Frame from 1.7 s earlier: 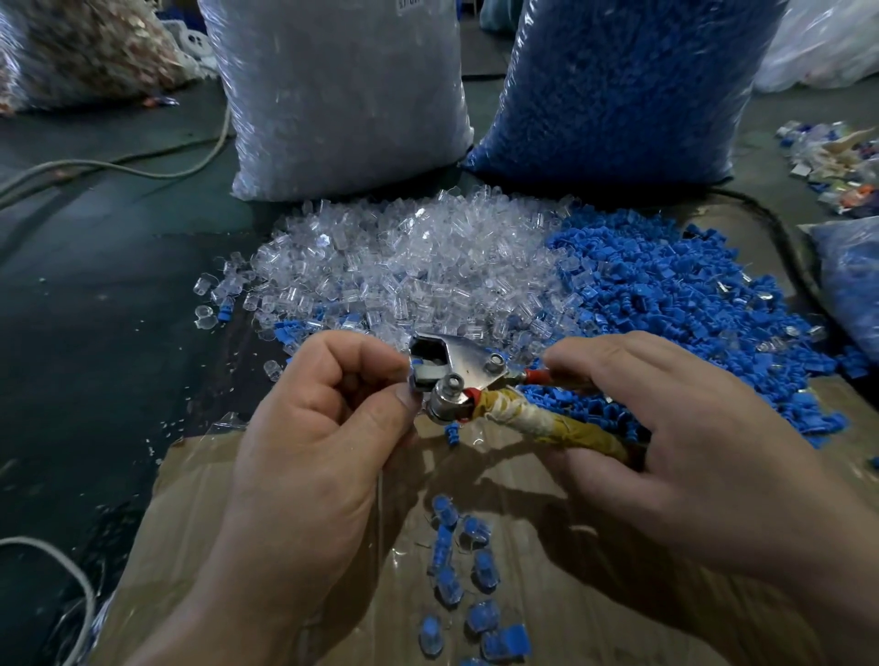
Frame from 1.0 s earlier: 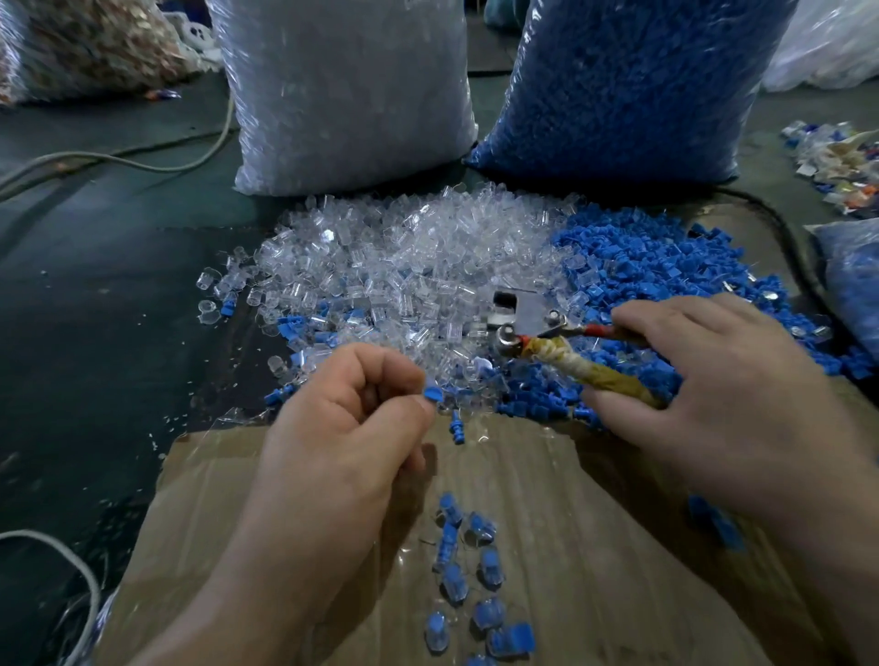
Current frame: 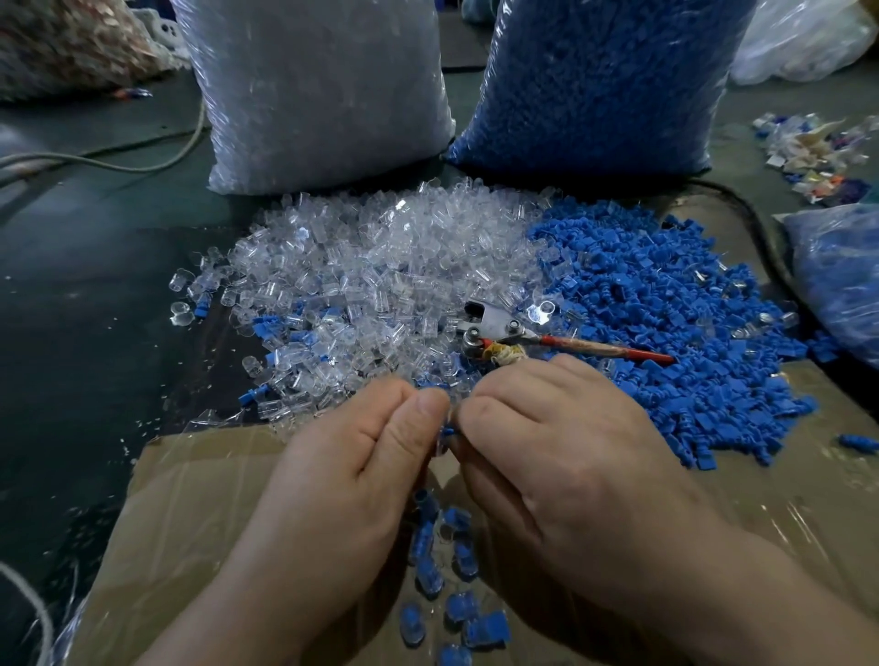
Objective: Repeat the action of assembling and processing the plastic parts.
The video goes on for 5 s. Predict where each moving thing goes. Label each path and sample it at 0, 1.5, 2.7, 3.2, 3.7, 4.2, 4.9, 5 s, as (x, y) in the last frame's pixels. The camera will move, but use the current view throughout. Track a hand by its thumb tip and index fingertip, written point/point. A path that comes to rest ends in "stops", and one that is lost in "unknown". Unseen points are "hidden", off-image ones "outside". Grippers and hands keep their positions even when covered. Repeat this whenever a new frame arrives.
small blue and clear plastic part: hidden hidden (391, 379) (418, 394) (441, 402) (447, 409) (418, 403) (419, 402)
left hand: (441, 399)/(429, 438) (446, 452)/(442, 412) (393, 378)/(390, 363) (419, 397)/(408, 390) (445, 397)/(428, 391) (453, 418)/(445, 412) (421, 424)/(418, 397) (419, 426)/(416, 400)
right hand: (447, 441)/(467, 452) (464, 420)/(474, 427) (490, 386)/(470, 366) (502, 377)/(490, 387) (457, 409)/(449, 408) (460, 411)/(449, 405) (539, 409)/(561, 320) (531, 412)/(554, 316)

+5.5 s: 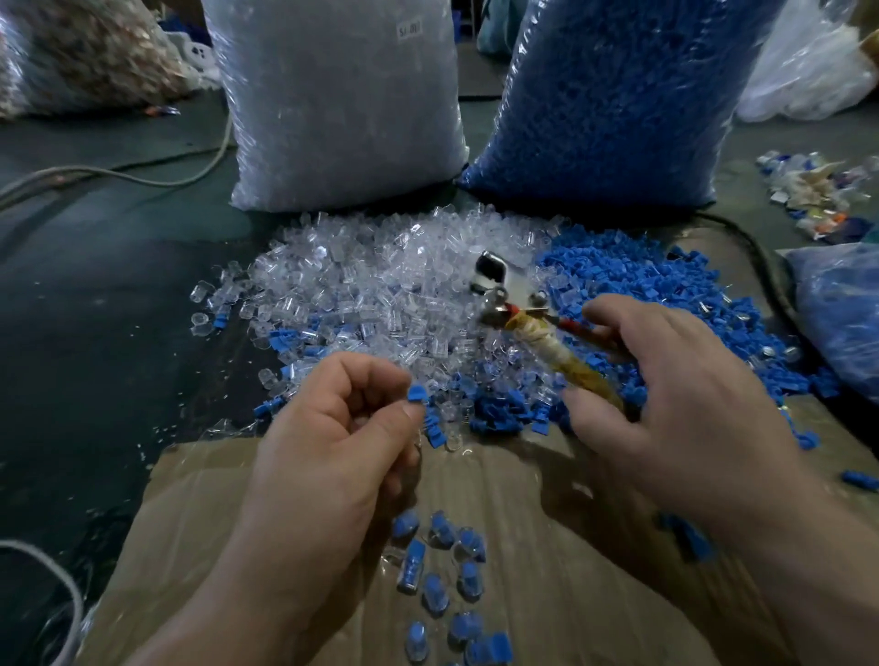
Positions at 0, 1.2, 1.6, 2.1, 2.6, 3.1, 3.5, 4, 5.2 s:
metal pliers with red and yellow taped handles: (547, 330) (519, 419) (524, 384) (533, 382) stops
small blue and clear plastic part: (416, 394) (427, 396) (446, 432) (463, 428) (494, 464) hidden hidden hidden hidden
left hand: (416, 416)/(418, 396) (437, 409)/(424, 390) (441, 435)/(452, 411) (453, 426)/(468, 414) (485, 455)/(486, 458) (465, 496)/(451, 503) (424, 467)/(440, 430) (439, 475)/(454, 452) (449, 464)/(462, 425)
right hand: (563, 387)/(572, 311) (534, 468)/(518, 400) (516, 424)/(539, 360) (472, 431)/(474, 441) (493, 448)/(517, 509) (447, 453)/(465, 424) (438, 462)/(443, 419) (438, 460)/(454, 462) (478, 429)/(476, 444)

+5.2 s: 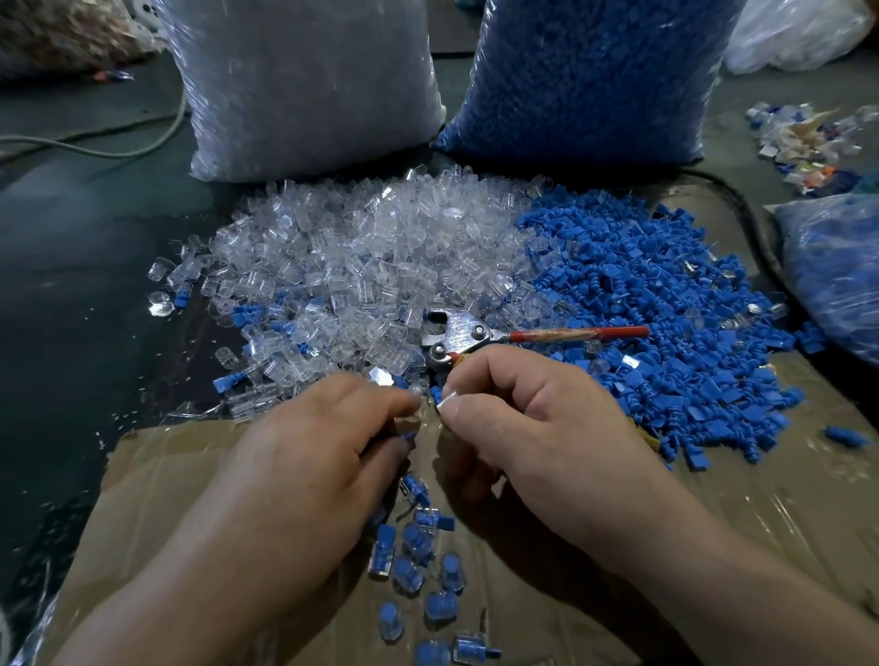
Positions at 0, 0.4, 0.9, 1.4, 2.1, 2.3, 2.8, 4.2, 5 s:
small blue and clear plastic part: hidden (416, 376) (466, 404) (436, 393) (406, 381) (401, 379) (390, 373) (434, 401) (411, 390)
left hand: (417, 437)/(433, 396) (398, 393)/(429, 370) (459, 410)/(469, 400) (461, 410)/(448, 369) (431, 418)/(417, 366) (391, 419)/(397, 419) (377, 356)/(398, 353) (449, 413)/(438, 391) (418, 413)/(402, 380)
right hand: (444, 400)/(442, 415) (439, 389)/(424, 393) (448, 359)/(411, 379) (449, 359)/(419, 395) (454, 435)/(426, 399) (472, 449)/(442, 395) (480, 385)/(445, 366) (450, 401)/(429, 392) (510, 406)/(527, 297)

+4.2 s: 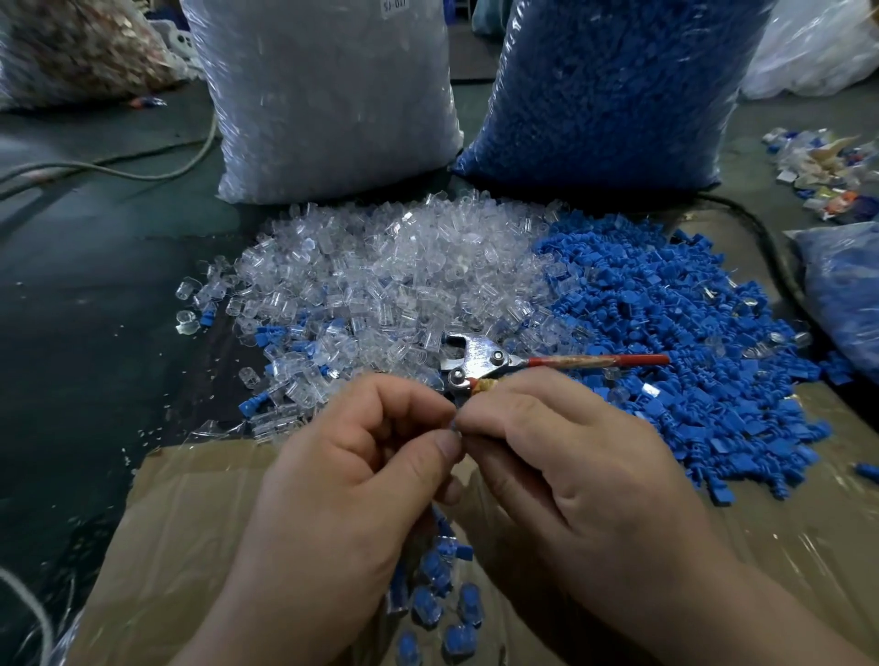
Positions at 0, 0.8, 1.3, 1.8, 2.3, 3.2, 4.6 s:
metal pliers with red and yellow taped handles: (516, 364) (512, 380) (554, 288) (507, 400) (507, 413) (512, 374) (512, 374)
small blue and clear plastic part: (455, 430) (431, 417) (418, 403) (402, 393) (402, 394) (450, 437) hidden
left hand: (469, 442)/(458, 420) (438, 441)/(423, 407) (423, 440)/(411, 399) (395, 414)/(395, 389) (403, 414)/(395, 386) (454, 439)/(449, 421) (492, 459)/(473, 481)
right hand: (471, 431)/(449, 420) (528, 434)/(544, 324) (560, 371)/(574, 308) (547, 460)/(519, 361) (541, 477)/(513, 403) (453, 449)/(480, 438) (481, 453)/(500, 492)

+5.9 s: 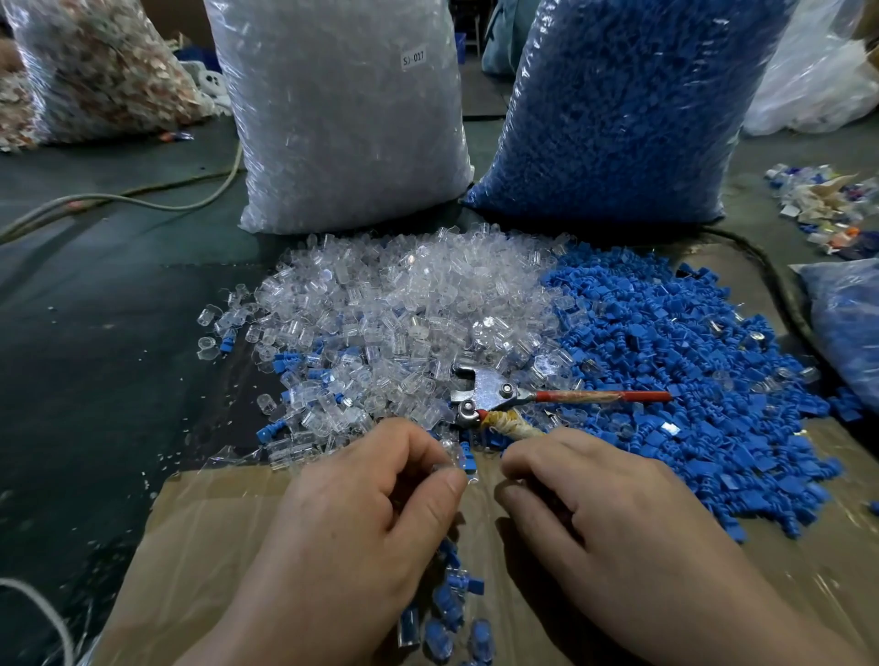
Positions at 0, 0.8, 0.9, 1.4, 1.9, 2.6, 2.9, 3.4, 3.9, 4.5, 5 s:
left hand: (469, 480)/(460, 464) (414, 441)/(421, 441) (399, 434)/(410, 435) (493, 542)/(494, 520) (440, 468)/(436, 434) (458, 510)/(452, 449) (438, 491)/(451, 430) (450, 498)/(449, 454) (467, 484)/(449, 463) (442, 470)/(443, 460) (442, 479)/(435, 443)
right hand: (503, 489)/(493, 470) (528, 444)/(510, 446) (530, 450)/(512, 454) (487, 517)/(483, 495) (438, 483)/(441, 423) (436, 508)/(468, 482) (426, 498)/(445, 439) (459, 491)/(461, 473) (463, 489)/(473, 491) (474, 491)/(477, 479) (462, 472)/(457, 452)

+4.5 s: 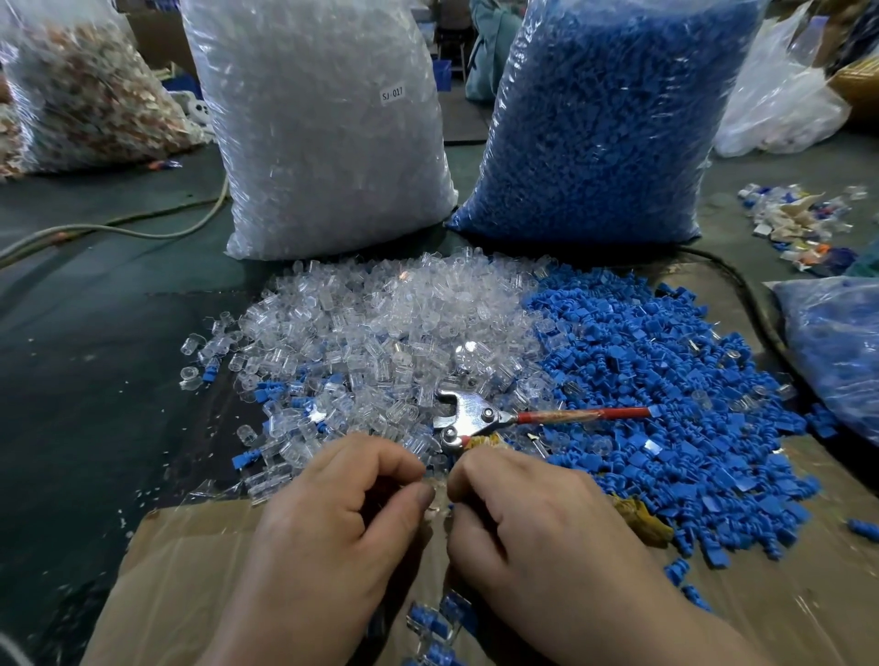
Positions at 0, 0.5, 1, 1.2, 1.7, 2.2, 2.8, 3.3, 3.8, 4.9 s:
metal pliers with red and yellow taped handles: (507, 427) (507, 427) (507, 427) (507, 427) (507, 427) (510, 436) (510, 433) (533, 412) (502, 463) (498, 468)
small blue and clear plastic part: hidden (426, 479) (437, 490) (436, 489) (426, 483) (424, 477) (424, 472) (411, 460) (397, 449) (396, 447)
left hand: (425, 498)/(424, 488) (419, 510)/(415, 472) (438, 492)/(435, 474) (429, 516)/(434, 484) (468, 500)/(432, 472) (425, 506)/(421, 471) (425, 495)/(420, 484) (407, 494)/(398, 463) (384, 473)/(384, 450) (386, 475)/(383, 456)
right hand: (453, 522)/(458, 508) (438, 503)/(434, 482) (441, 491)/(431, 486) (442, 489)/(432, 484) (445, 507)/(431, 470) (524, 499)/(547, 380) (535, 478)/(531, 396) (569, 494)/(531, 402) (551, 535)/(507, 428) (532, 538)/(506, 458)

